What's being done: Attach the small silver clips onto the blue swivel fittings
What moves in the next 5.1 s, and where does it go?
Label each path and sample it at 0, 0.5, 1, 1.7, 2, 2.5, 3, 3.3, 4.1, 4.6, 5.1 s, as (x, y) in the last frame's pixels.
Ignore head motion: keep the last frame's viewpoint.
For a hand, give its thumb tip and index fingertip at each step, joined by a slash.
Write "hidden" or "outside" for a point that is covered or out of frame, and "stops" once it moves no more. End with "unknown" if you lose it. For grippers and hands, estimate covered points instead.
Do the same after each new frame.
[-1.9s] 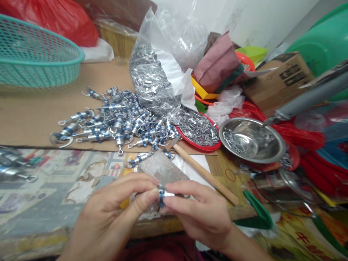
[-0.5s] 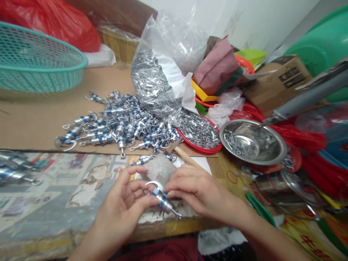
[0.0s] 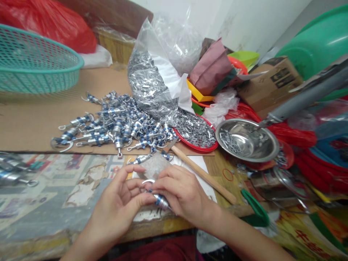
blue and silver swivel fitting: (160, 200) (160, 197) (160, 198) (161, 197) (160, 198) (160, 200) (159, 198) (165, 190) (163, 187) (159, 189) (158, 194)
wooden-handled hammer: (198, 171) (198, 171) (198, 171) (198, 171) (199, 168) (203, 198) (200, 180) (205, 185) stops
left hand: (153, 190)/(143, 172) (154, 191)/(145, 173) (155, 194)/(146, 189) (155, 193)/(142, 189) (155, 195)/(141, 189) (155, 193)/(140, 183) (151, 193)/(153, 193) (156, 185)/(161, 189) (159, 189)/(162, 175) (151, 188)/(158, 191) (157, 197)/(160, 192)
right hand: (156, 187)/(151, 191) (192, 163)/(187, 161) (180, 178)/(180, 163) (189, 161)/(188, 149) (193, 173)/(193, 168) (223, 218)/(200, 195) (198, 178)/(193, 172) (193, 140)/(192, 134) (169, 176)/(160, 180) (167, 198)/(161, 192) (172, 202)/(159, 200)

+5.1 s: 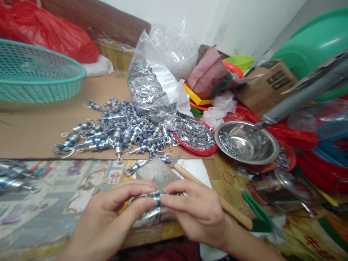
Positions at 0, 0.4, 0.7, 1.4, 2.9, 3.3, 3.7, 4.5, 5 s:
blue and silver swivel fitting: (156, 199) (156, 202) (155, 201) (152, 197) (154, 200) (156, 200) (155, 202) (4, 213) (4, 213)
blue and silver swivel fitting: (137, 166) (137, 166) (137, 166) (137, 166) (137, 166) (137, 166) (137, 166) (132, 166) (157, 187)
wooden-handled hammer: (199, 183) (199, 183) (199, 183) (199, 183) (197, 184) (211, 191) (192, 192) (206, 187) (206, 187)
left hand: (155, 202)/(158, 196) (160, 199)/(147, 170) (159, 199)/(144, 170) (157, 201)/(144, 169) (158, 203)/(145, 170) (159, 201)/(144, 169) (158, 203)/(143, 169) (131, 167)/(136, 166) (152, 187)/(155, 178)
right hand: (169, 207)/(156, 205) (200, 141)/(197, 140) (196, 139)/(197, 136) (160, 206)/(162, 206) (191, 183)/(190, 179) (209, 207)/(194, 182) (195, 195)/(182, 174) (192, 140)/(192, 139) (177, 156)/(178, 154)

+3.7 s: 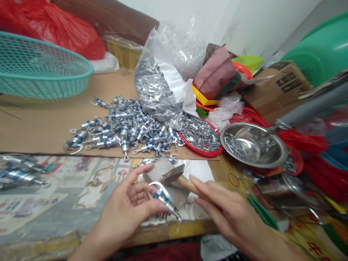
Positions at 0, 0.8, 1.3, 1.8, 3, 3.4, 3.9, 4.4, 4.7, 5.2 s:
blue and silver swivel fitting: (165, 200) (24, 204) stops
blue and silver swivel fitting: (147, 162) (141, 164) (167, 186) (162, 185) (161, 193) (167, 201) (164, 199) stops
wooden-handled hammer: (202, 192) (218, 188) (218, 188) (218, 188) (218, 188) (218, 188) (218, 188) (218, 188) (218, 188) (211, 185)
small silver clip: hidden hidden (179, 163) (163, 182) hidden hidden hidden hidden hidden hidden
left hand: (168, 202)/(151, 167) (139, 164)/(143, 164) (161, 185)/(164, 177) (159, 185)/(165, 181) (165, 194)/(151, 170) (167, 193)/(154, 166) (164, 193)/(148, 164) stops
right hand: (203, 196)/(191, 173) (198, 139)/(197, 139) (185, 156)/(186, 153) (168, 183)/(168, 178) (170, 206)/(163, 202) (202, 142)/(197, 141) (188, 159)/(182, 160) (176, 189)/(169, 196) (160, 188)/(151, 191) (204, 182)/(202, 174)

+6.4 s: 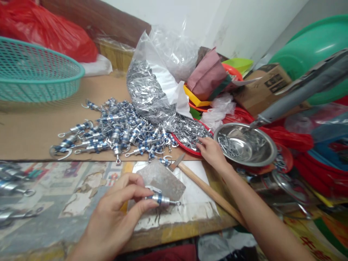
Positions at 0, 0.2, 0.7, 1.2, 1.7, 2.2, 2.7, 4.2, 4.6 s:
blue and silver swivel fitting: (160, 199) (163, 200) (160, 197) (159, 201) (155, 200) (157, 207) (155, 206) (156, 207) (159, 206)
wooden-handled hammer: (207, 188) (207, 188) (207, 188) (207, 188) (207, 188) (207, 188) hidden (196, 200) (206, 187)
left hand: (152, 198)/(155, 199) (154, 199)/(161, 198) (157, 196)/(158, 180) (153, 196)/(159, 202) (156, 210)/(153, 185) (156, 201)/(148, 176) (153, 200)/(144, 173) (154, 201)/(142, 170) (154, 203)/(153, 202)
right hand: (197, 145)/(195, 143) (191, 141)/(192, 138) (170, 184)/(164, 183) (171, 216)/(159, 212) (165, 216)/(157, 210) (200, 146)/(196, 136) (175, 173)/(170, 174) (210, 215)/(189, 194) (199, 184)/(193, 175)

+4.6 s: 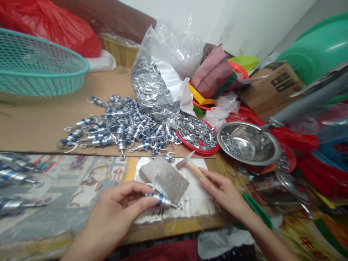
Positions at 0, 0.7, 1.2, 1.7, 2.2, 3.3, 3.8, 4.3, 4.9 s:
left hand: (158, 197)/(156, 196) (161, 198)/(166, 198) (161, 198)/(171, 191) (157, 197)/(160, 204) (165, 198)/(149, 171) (160, 200)/(146, 181) stops
right hand: (201, 180)/(195, 172) (202, 139)/(197, 140) (168, 195)/(163, 205) (178, 218)/(163, 213) (180, 169)/(175, 169) (172, 189)/(160, 193) (166, 187)/(157, 192) (159, 188)/(153, 192) (202, 184)/(199, 174)

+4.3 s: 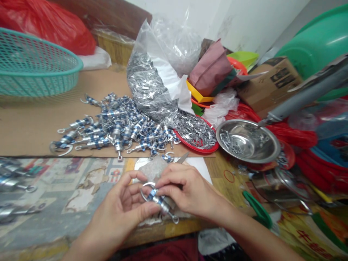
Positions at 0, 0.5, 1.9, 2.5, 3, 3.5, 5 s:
blue and silver swivel fitting: (67, 140) (67, 140) hidden (167, 188) (171, 189) (170, 190) (162, 214)
wooden-handled hammer: (189, 167) (210, 182) (206, 180) stops
right hand: (158, 189)/(152, 194) (202, 183)/(198, 174) (192, 140)/(190, 138) (193, 138)/(191, 138) (177, 170)/(168, 173) (174, 192)/(169, 179) (180, 224)/(163, 219)

